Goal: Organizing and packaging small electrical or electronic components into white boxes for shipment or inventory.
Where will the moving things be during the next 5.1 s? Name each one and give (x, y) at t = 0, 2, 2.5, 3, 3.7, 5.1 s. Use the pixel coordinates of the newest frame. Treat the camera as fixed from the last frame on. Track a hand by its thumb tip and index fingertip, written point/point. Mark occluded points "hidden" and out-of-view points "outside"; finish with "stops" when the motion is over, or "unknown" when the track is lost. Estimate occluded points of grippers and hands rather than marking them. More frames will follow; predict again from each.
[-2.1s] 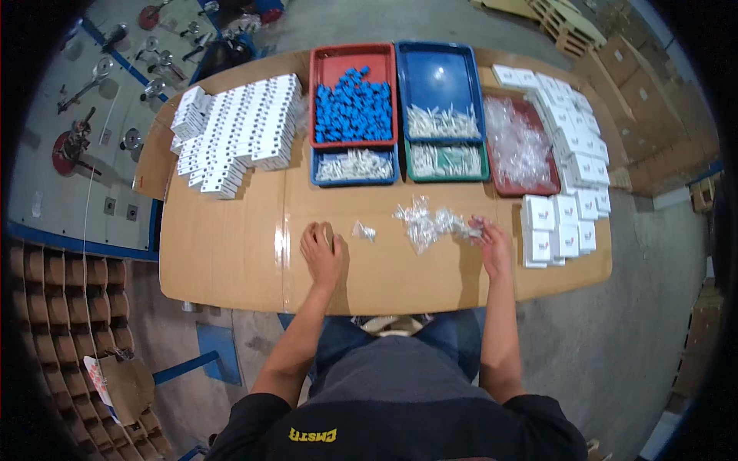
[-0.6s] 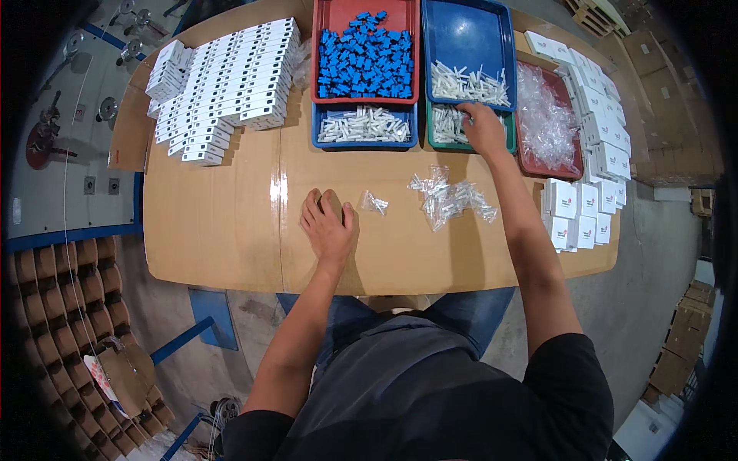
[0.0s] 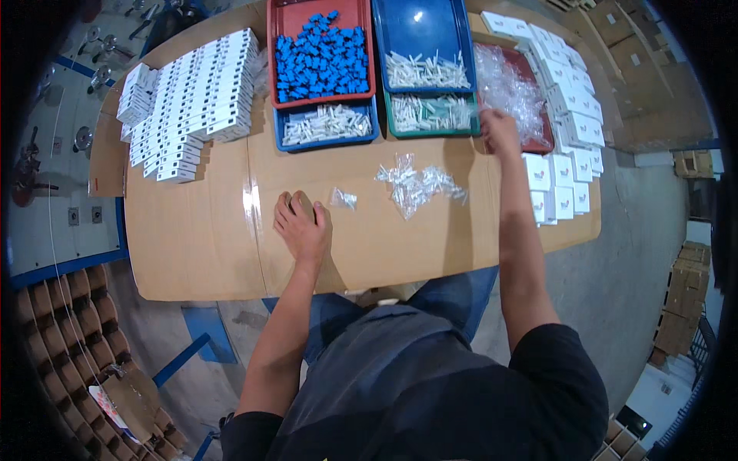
small clear bag of white parts: (344, 198) (452, 91) (441, 63) (519, 85) hidden hidden
small clear bag of white parts: (459, 194) (459, 194) (459, 194) (459, 194) (460, 197) (366, 123)
right hand: (484, 111)/(482, 115) (443, 75)/(449, 77) (435, 56)/(437, 61) (504, 71)/(504, 78) (466, 201)/(469, 193) (354, 112)/(372, 119)

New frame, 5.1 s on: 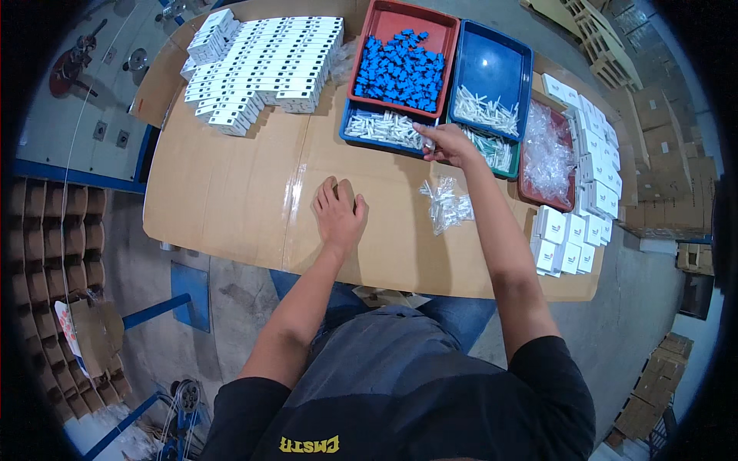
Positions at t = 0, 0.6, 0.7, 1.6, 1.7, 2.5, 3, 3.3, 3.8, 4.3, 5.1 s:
small clear bag of white parts: (424, 141) (434, 119) (442, 120) hidden hidden hidden hidden hidden hidden hidden hidden
small clear bag of white parts: (466, 209) (466, 209) (466, 209) (481, 211) (497, 215) (498, 158) (502, 144) (563, 166) hidden hidden hidden
small clear bag of white parts: hidden hidden hidden hidden hidden hidden hidden hidden (442, 195) (495, 196) (500, 112)
right hand: (414, 128)/(426, 140) (430, 121)/(438, 125) (445, 119)/(448, 125) (474, 217)/(475, 203) (490, 211)/(488, 201) (485, 147)/(487, 151) (499, 139)/(498, 146) (569, 152)/(561, 153) (436, 194)/(437, 181) (504, 190)/(496, 182) (497, 100)/(495, 104)

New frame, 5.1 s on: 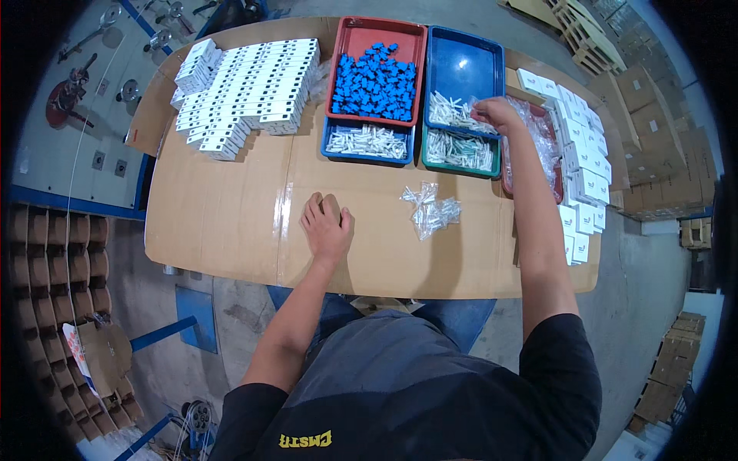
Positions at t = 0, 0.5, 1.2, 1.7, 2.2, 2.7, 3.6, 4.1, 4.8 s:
small clear bag of white parts: (408, 195) (408, 195) (408, 195) (404, 191) (442, 188) (445, 197) (416, 162) (396, 141) (425, 143)
right hand: (470, 100)/(470, 104) (475, 89)/(477, 98) (442, 194)/(438, 185) (419, 199)/(417, 193) (436, 187)/(435, 180) (457, 191)/(453, 182) (418, 154)/(412, 154) (383, 135)/(392, 137) (435, 132)/(434, 139)

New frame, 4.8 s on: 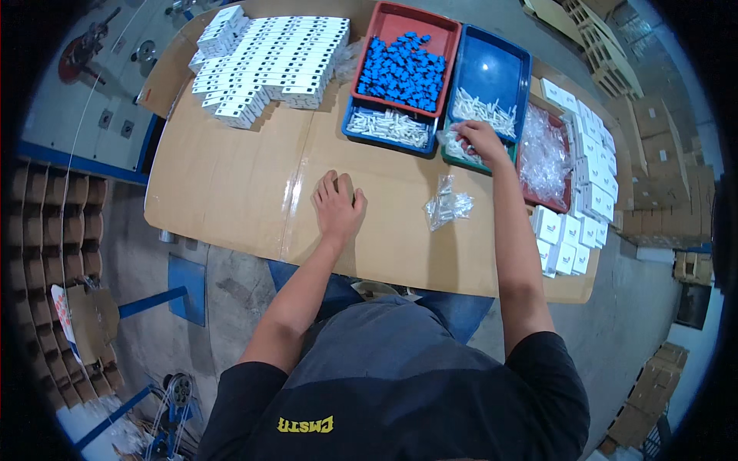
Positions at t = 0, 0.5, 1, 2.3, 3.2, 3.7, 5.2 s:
small clear bag of white parts: (445, 184) (445, 184) (439, 180) (513, 180) (497, 137) (502, 145) hidden
right hand: (457, 128)/(456, 134) (506, 174)/(506, 169) (432, 177)/(434, 169) (520, 163)/(510, 164) (488, 137)/(493, 133) (502, 140)/(504, 141) (477, 204)/(467, 193)

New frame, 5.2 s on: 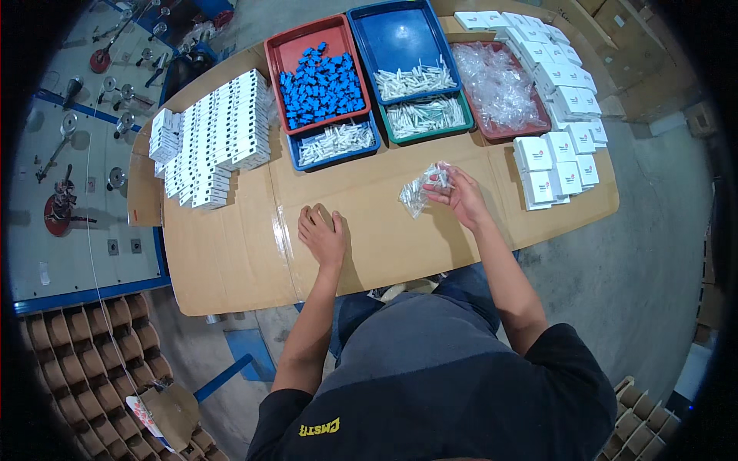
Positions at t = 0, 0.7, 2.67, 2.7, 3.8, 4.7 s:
small clear bag of white parts: (437, 176) (439, 95) hidden hidden hidden hidden
small clear bag of white parts: hidden hidden (429, 181) (431, 180) (442, 178) (420, 164)
right hand: (450, 170)/(438, 163) (429, 84)/(430, 87) (437, 191)/(428, 182) (436, 192)/(427, 183) (447, 172)/(439, 168) (414, 156)/(414, 157)

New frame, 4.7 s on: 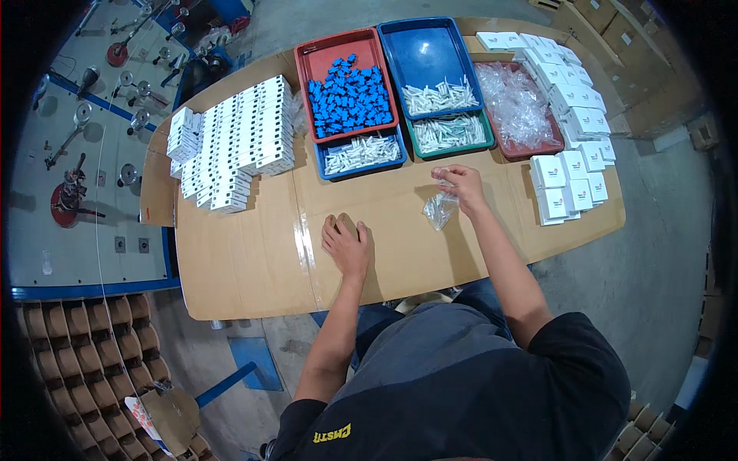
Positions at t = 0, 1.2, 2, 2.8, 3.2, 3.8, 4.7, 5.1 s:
small clear bag of white parts: (443, 179) (430, 63) hidden hidden hidden hidden hidden hidden
small clear bag of white parts: hidden (457, 191) (457, 191) (458, 185) (438, 188) (355, 156) hidden hidden
right hand: (437, 171)/(437, 172) (426, 60)/(432, 59) (508, 127)/(504, 119) (465, 175)/(458, 172) (444, 179)/(434, 176) (345, 158)/(356, 157) (519, 117)/(517, 119) (458, 207)/(451, 199)

